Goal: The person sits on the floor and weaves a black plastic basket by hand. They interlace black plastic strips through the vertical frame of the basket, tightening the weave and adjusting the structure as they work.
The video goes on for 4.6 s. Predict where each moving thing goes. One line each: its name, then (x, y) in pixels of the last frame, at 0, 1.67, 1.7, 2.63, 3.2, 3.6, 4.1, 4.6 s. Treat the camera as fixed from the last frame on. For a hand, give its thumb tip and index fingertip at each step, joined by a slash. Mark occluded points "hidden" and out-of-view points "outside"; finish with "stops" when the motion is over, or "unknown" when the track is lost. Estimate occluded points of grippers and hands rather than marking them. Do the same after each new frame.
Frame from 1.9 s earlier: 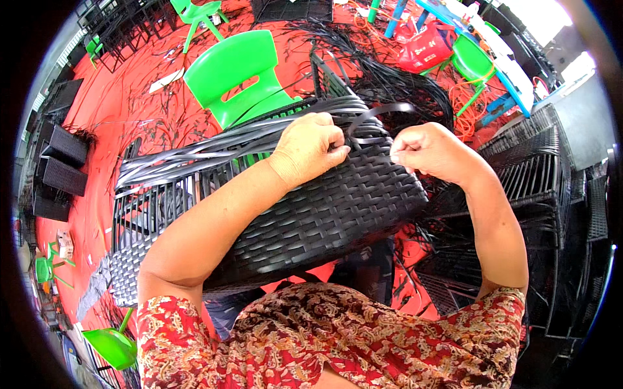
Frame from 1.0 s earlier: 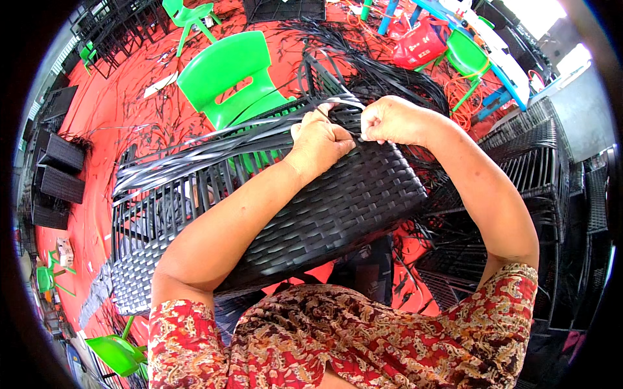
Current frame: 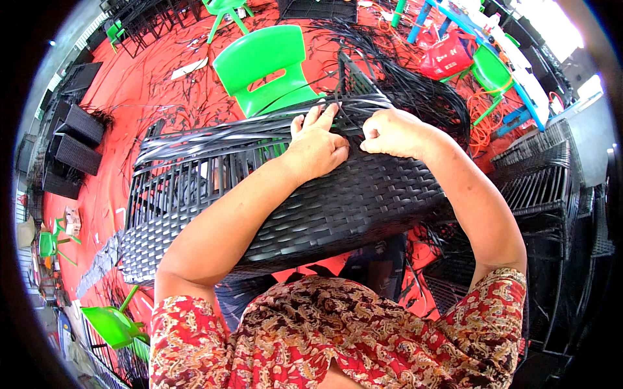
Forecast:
black woven plastic basket: (297, 199) (258, 210) (261, 210) (253, 210) (241, 211) (245, 210) (239, 213) (238, 212)
black plastic strip: (354, 143) (303, 161) (305, 161) (274, 169) (249, 176) (253, 172) (244, 171) (231, 181)
left hand: (343, 154)/(344, 151) (288, 166)/(288, 158) (289, 167)/(288, 159) (269, 175)/(270, 171) (235, 179)/(237, 173) (247, 181)/(252, 168) (237, 173)/(238, 170) (227, 188)/(228, 183)
right hand: (365, 147)/(378, 143) (307, 152)/(319, 152) (309, 152)/(322, 152) (273, 166)/(286, 161) (254, 175)/(268, 175) (253, 170)/(266, 172) (242, 166)/(252, 166) (231, 181)/(244, 177)

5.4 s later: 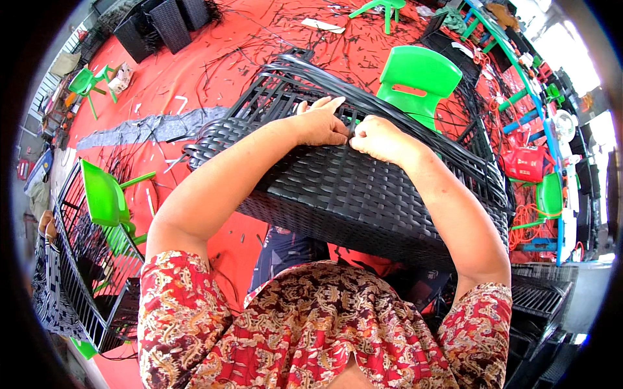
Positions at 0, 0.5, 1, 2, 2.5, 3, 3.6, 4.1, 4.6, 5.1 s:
black woven plastic basket: (352, 175) (342, 172) (338, 169) (323, 160) (319, 156) (309, 155) (322, 154) (386, 182) (405, 187) (412, 194)
black plastic strip: (349, 139) (325, 129) (320, 124) (274, 112) (275, 115) (256, 113) (281, 110) (378, 153) (422, 163) (454, 183)
left hand: (341, 142)/(341, 142) (313, 123)/(311, 122) (316, 126)/(313, 129) (266, 110)/(268, 108) (269, 121)/(264, 123) (247, 116)/(249, 115) (186, 113)/(186, 108) (148, 124)/(148, 121) (378, 136)/(385, 132) (426, 170)/(431, 166)
right hand: (353, 144)/(364, 149) (333, 130)/(343, 140) (325, 123)/(332, 120) (280, 116)/(287, 124) (279, 122)/(291, 122) (264, 115)/(268, 120) (353, 82)/(358, 84) (505, 196)/(504, 196) (510, 203)/(510, 200) (490, 200)/(491, 197)

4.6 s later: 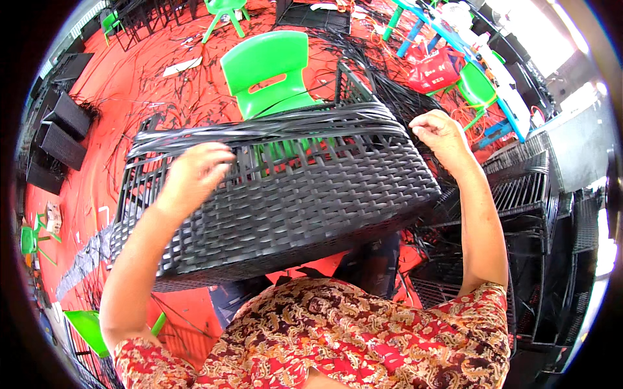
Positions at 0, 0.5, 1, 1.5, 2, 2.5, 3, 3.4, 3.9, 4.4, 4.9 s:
black woven plastic basket: (279, 194) (298, 191) (293, 190) (286, 188) (291, 192) (290, 191) (288, 193) (292, 193) (293, 191) (278, 193) (277, 196)
black plastic strip: (277, 163) (335, 154) (336, 152) (336, 151) (337, 153) (332, 154) (330, 154) (334, 154) (333, 153) (323, 157) (315, 160)
left hand: (222, 168)/(228, 158) (295, 162)/(299, 154) (298, 164)/(304, 156) (297, 159)/(304, 152) (291, 161)/(291, 160) (277, 165)/(289, 162) (277, 160)/(286, 153) (279, 163)/(281, 156) (281, 164)/(282, 157) (282, 159)/(284, 163) (282, 158)/(283, 163)
right hand: (415, 132)/(414, 128) (391, 142)/(391, 138) (393, 148)/(391, 143) (384, 133)/(392, 140) (415, 121)/(410, 125) (402, 150)/(394, 144) (395, 150)/(388, 143) (396, 140)/(401, 136) (392, 143)/(393, 144) (388, 146)/(392, 146) (359, 160)/(358, 155)

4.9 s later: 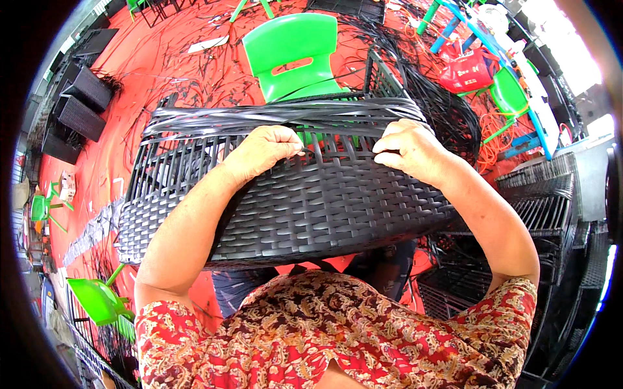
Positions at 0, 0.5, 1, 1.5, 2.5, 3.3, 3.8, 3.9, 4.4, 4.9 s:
black woven plastic basket: (292, 187) (291, 189) (292, 186) (302, 184) (284, 187) (270, 188) (258, 195) (269, 194) (296, 189) (314, 182)
black plastic strip: (336, 154) (334, 159) (336, 157) (350, 156) hidden hidden hidden hidden hidden hidden
left hand: (301, 148)/(301, 153) (306, 150)/(307, 152) (303, 145)/(299, 154) (303, 148)/(297, 156) (266, 143)/(267, 137) (130, 200)/(135, 202) (125, 203)/(128, 206) (127, 208)/(129, 211) (222, 202)/(225, 175) (264, 184)/(272, 167)
right hand: (383, 158)/(382, 153) (377, 146)/(381, 148) (378, 130)/(379, 137) (408, 152)/(406, 151) (422, 168)/(420, 148) (321, 159)/(319, 144) (324, 162)/(316, 153) (320, 163)/(313, 153) (314, 202)/(309, 175) (459, 147)/(456, 147)

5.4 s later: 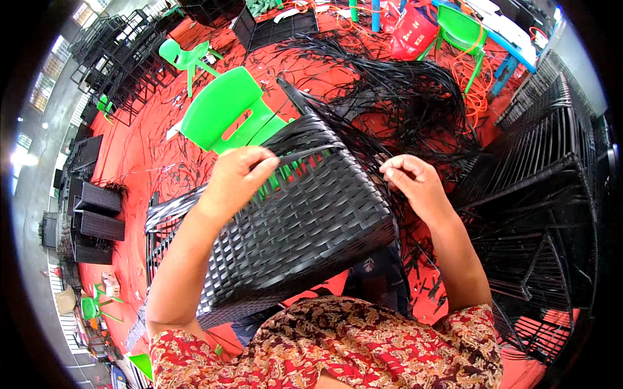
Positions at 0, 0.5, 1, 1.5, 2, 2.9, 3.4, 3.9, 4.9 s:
black plastic strip: (307, 153) (256, 197) (247, 189) (259, 236) (331, 193) (368, 154) (308, 109) (317, 108) (293, 160)
left hand: (276, 163)/(271, 167) (181, 244)/(180, 253) (193, 226)/(193, 227) (211, 278)/(218, 282) (191, 267)/(195, 270) (234, 238)/(234, 242) (216, 221)/(222, 228) (215, 227)/(220, 235) (210, 237)/(216, 243)
right hand: (389, 170)/(385, 172) (382, 191)/(370, 170) (240, 291)/(232, 260) (328, 188)/(306, 199) (422, 144)/(414, 147) (301, 292)/(305, 294) (305, 321)/(309, 322) (294, 355)/(289, 360) outside

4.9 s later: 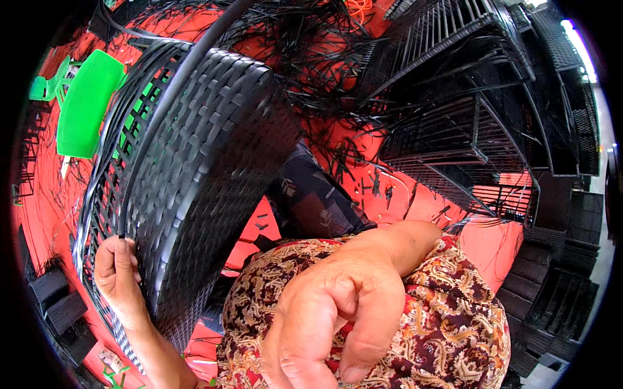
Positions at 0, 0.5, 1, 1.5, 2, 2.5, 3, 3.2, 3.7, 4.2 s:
black plastic strip: (170, 97) (178, 58) (161, 6) outside (172, 8) (262, 20) (377, 118) (390, 87) (424, 92) (254, 14)
left hand: (118, 240)/(129, 243) (117, 234)/(127, 238) (103, 214)/(114, 218) (99, 207)/(109, 215) (106, 209)/(115, 215) (136, 270)/(140, 273) (242, 318)/(235, 323) (219, 343)/(210, 332) (187, 309)/(184, 316) (144, 238)/(154, 242)
right hand: (369, 385)/outside outside (458, 144)/(497, 138) (456, 142)/(469, 133) (459, 142)/(476, 132) (309, 273)/(306, 272) (270, 338)/(261, 334) (279, 308)/(295, 299) (246, 303)/(252, 290) (428, 202)/(451, 202)

